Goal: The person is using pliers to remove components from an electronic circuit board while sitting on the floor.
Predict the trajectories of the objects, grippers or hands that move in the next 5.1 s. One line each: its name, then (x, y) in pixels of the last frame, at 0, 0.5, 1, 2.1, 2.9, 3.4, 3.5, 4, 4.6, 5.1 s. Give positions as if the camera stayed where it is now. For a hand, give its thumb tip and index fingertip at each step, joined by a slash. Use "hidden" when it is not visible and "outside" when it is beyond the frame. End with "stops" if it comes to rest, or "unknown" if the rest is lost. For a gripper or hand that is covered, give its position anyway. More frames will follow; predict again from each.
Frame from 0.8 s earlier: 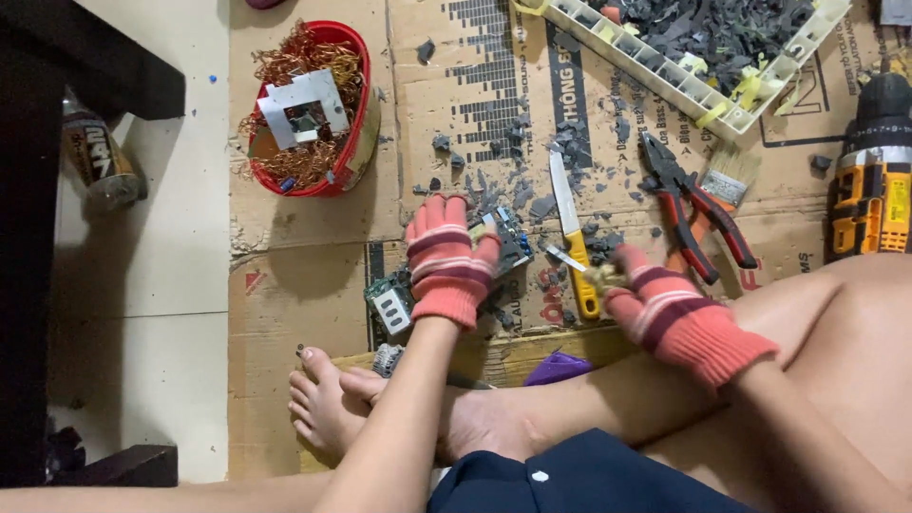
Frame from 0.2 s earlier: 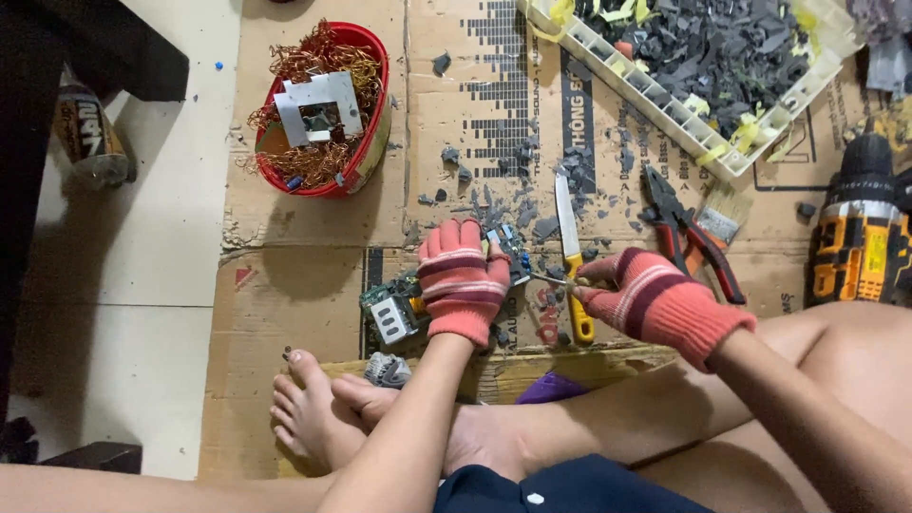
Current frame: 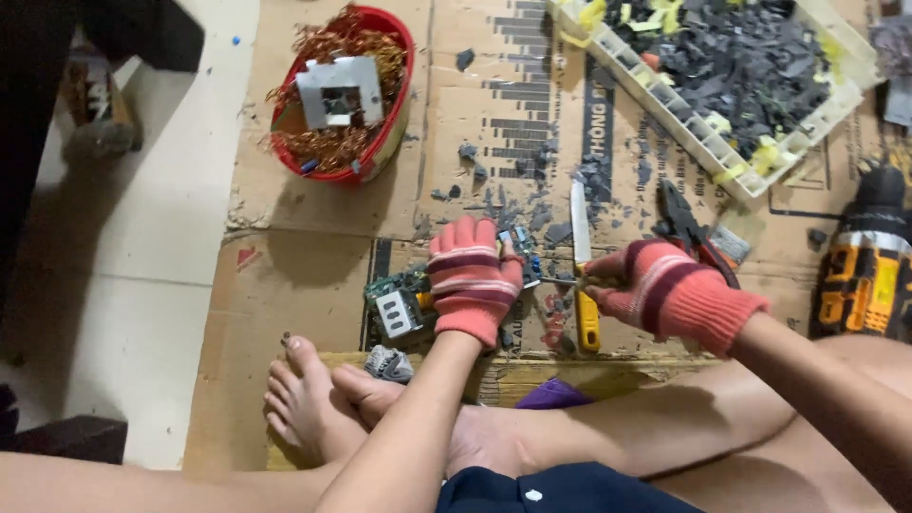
small flathead screwdriver: (579, 284) (583, 287) (580, 284) hidden hidden (562, 294) (560, 296) (562, 286) hidden hidden
right hand: (592, 303)/(586, 281) (610, 308)/(596, 282) (601, 299)/(592, 282) (544, 318)/(556, 315) (530, 341)/(544, 326) (572, 309)/(572, 291) (566, 305)/(565, 292) (571, 297)/(569, 282) (532, 318)/(545, 316) (498, 317)/(515, 323)

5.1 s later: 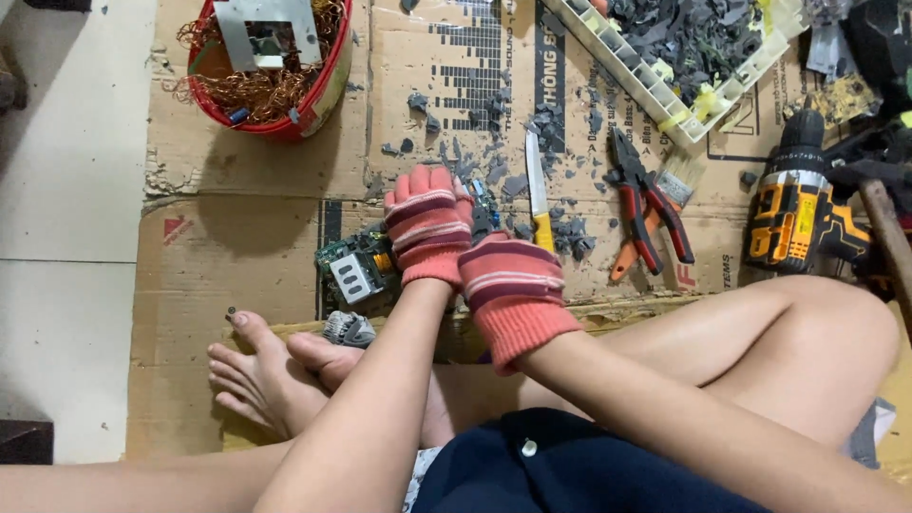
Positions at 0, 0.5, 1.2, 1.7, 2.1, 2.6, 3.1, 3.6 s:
right hand: (468, 264)/(485, 271) (463, 254)/(480, 268) (527, 255)/(530, 227) (533, 258)/(526, 244) (529, 266)/(523, 256) (505, 268)/(502, 248) (521, 254)/(526, 244) (524, 236)/(532, 224)

